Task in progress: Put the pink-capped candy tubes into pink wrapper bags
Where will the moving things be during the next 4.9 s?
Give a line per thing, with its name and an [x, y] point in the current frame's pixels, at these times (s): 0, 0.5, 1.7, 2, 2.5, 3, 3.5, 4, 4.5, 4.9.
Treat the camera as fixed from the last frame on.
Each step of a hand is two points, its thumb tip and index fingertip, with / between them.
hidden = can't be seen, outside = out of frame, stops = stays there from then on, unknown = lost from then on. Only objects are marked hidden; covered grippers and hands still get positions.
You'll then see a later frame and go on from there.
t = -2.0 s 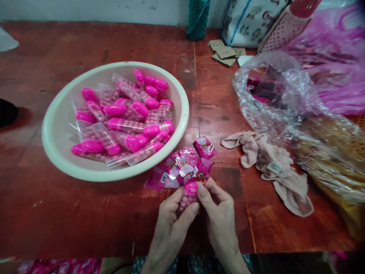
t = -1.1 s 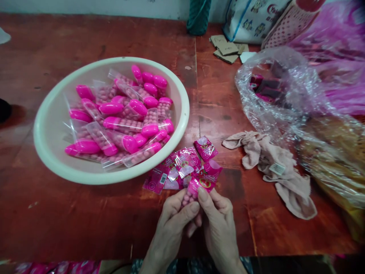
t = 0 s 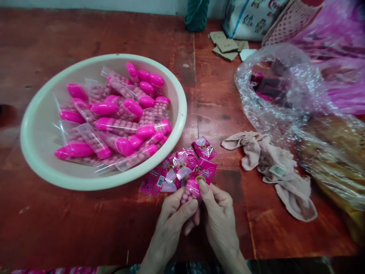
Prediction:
pink-capped candy tube: [190, 193] [196, 191] [194, 201] [198, 204] [199, 203] [201, 201] [201, 199] [201, 201] [201, 196] [204, 198]
pink printed wrapper bag: [202, 174] [211, 177] [188, 177] [192, 181] [192, 181] [195, 179] [193, 179] [192, 179] [192, 185] [193, 190]
left hand: [197, 200]/[199, 209] [202, 198]/[202, 204] [196, 189]/[197, 191] [203, 192]/[207, 195] [201, 200]/[212, 193] [202, 192]/[207, 189] [201, 197]/[211, 193] [197, 187]/[207, 182] [183, 182]/[180, 170] [184, 177]/[187, 185]
right hand: [200, 186]/[191, 195] [200, 182]/[196, 187] [194, 218]/[192, 205] [198, 222]/[191, 215] [208, 218]/[200, 205] [212, 210]/[199, 206] [216, 211]/[206, 200] [213, 209]/[200, 200] [208, 199]/[200, 191] [204, 200]/[198, 198]

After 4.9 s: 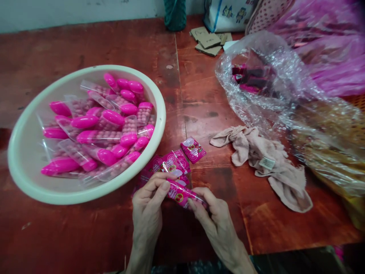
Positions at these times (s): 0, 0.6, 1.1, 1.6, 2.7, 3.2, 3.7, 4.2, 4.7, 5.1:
pink-capped candy tube: [191, 199] [192, 200] [190, 199] [178, 204] [147, 261] [128, 249] [149, 234] [158, 244] [162, 228] [165, 229]
pink printed wrapper bag: [180, 193] [182, 182] [180, 184] [168, 187] [138, 237] [123, 225] [161, 214] [182, 229] [181, 213] [176, 214]
left hand: [169, 181]/[173, 189] [179, 189]/[179, 179] [186, 195]/[185, 203] [165, 185]/[177, 186] [144, 258]/[157, 233] [132, 245]/[146, 235] [159, 247]/[162, 243] [159, 257]/[158, 241] [163, 240]/[160, 219] [160, 248]/[171, 209]
right hand: [192, 202]/[187, 200] [199, 200]/[191, 196] [197, 205]/[190, 212] [181, 213]/[177, 205] unknown

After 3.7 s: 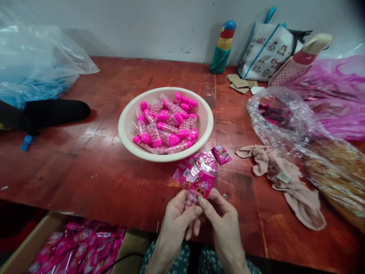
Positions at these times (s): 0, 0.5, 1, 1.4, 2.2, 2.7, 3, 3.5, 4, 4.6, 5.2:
pink-capped candy tube: [193, 196] [203, 201] [205, 193] [206, 194] [207, 200] [211, 202] [202, 200] [199, 201] [204, 200] [210, 205] [201, 198]
pink printed wrapper bag: [203, 185] [221, 194] [220, 186] [215, 187] [206, 192] [212, 203] [204, 203] [203, 203] [206, 203] [210, 206] [203, 198]
left hand: [202, 205]/[201, 206] [203, 209]/[200, 202] [207, 198]/[202, 188] [209, 199]/[208, 186] [206, 191]/[207, 189] [214, 202]/[217, 195] [205, 201]/[204, 193] [201, 199]/[197, 189] [205, 198]/[209, 190] [205, 196]/[208, 189] [196, 189]/[194, 185]

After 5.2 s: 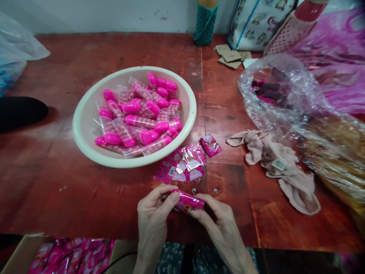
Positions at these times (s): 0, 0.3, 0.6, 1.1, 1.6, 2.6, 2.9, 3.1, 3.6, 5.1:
pink-capped candy tube: [186, 202] [185, 198] [192, 205] [193, 204] [203, 193] [60, 224] outside hidden hidden hidden
pink printed wrapper bag: [188, 202] [187, 198] [192, 205] [193, 204] [203, 193] [60, 224] outside hidden hidden hidden
left hand: [179, 193]/[177, 188] [172, 189]/[176, 187] [178, 199]/[180, 194] [177, 194]/[183, 200] [194, 195]/[188, 186] [24, 244]/[30, 219] outside unknown
right hand: [192, 211]/[189, 202] [196, 201]/[190, 200] [202, 199]/[199, 210] [204, 194]/[201, 207] [221, 190]/[211, 191] unknown

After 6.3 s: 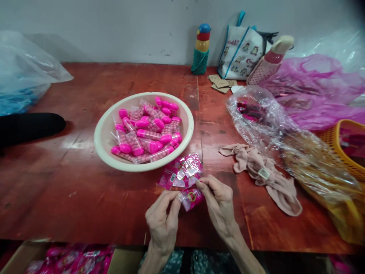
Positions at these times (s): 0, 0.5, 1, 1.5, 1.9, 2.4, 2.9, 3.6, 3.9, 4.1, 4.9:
pink printed wrapper bag: [192, 198] [197, 189] [208, 188] [166, 197] [131, 197] [118, 192] [132, 190] [134, 185] [144, 177] [137, 174] [168, 179]
pink-capped candy tube: [167, 133] [167, 133] [167, 133] [167, 133] [168, 131] [178, 162] [169, 203] [166, 201] [170, 204] [164, 215] [195, 205]
left hand: [178, 198]/[182, 195] [166, 195]/[169, 194] [164, 192]/[170, 199] [171, 189]/[178, 186] [114, 180]/[148, 171] [99, 184]/[121, 169] [112, 188]/[134, 172] [126, 185]/[146, 170] [140, 177]/[160, 172] [136, 171]/[159, 168] [167, 175]/[183, 172]
right hand: [199, 182]/[195, 189] [207, 178]/[202, 183] [211, 173]/[209, 180] [168, 159]/[165, 167] [162, 136]/[162, 129] [163, 161]/[176, 146] [167, 196]/[173, 197] [174, 197]/[169, 200] [162, 211]/[168, 202] [159, 223]/[161, 216] [193, 210]/[185, 216]

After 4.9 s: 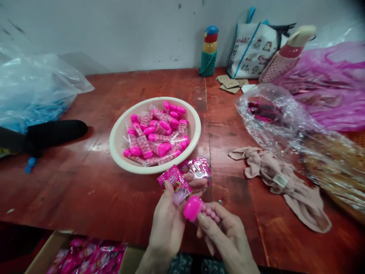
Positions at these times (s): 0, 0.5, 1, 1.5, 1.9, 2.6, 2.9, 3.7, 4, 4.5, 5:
pink printed wrapper bag: [175, 183] [184, 181] [190, 181] [200, 184] [201, 179] [211, 184] [210, 191] [207, 177] [200, 171] [198, 169] [194, 171]
pink-capped candy tube: [201, 211] [210, 203] [209, 203] [214, 206] [204, 197] [205, 208] [204, 215] [204, 200] [203, 190] [210, 190] [210, 190]
left hand: [173, 179]/[189, 177] [186, 181]/[200, 174] [195, 178]/[208, 177] [213, 192]/[224, 196] [207, 189]/[213, 193] [212, 199]/[216, 211] [202, 195]/[204, 211] [201, 182]/[204, 197] [197, 178]/[202, 190] [203, 175]/[210, 188] [203, 175]/[211, 178]
right hand: [198, 217]/[192, 222] [212, 202]/[204, 213] [206, 203]/[201, 208] [209, 207]/[205, 206] [228, 202]/[216, 192] [207, 187]/[198, 203] [206, 193]/[204, 228] [210, 190]/[209, 177] [201, 199]/[200, 190] [211, 194]/[204, 196] [211, 199]/[206, 185]

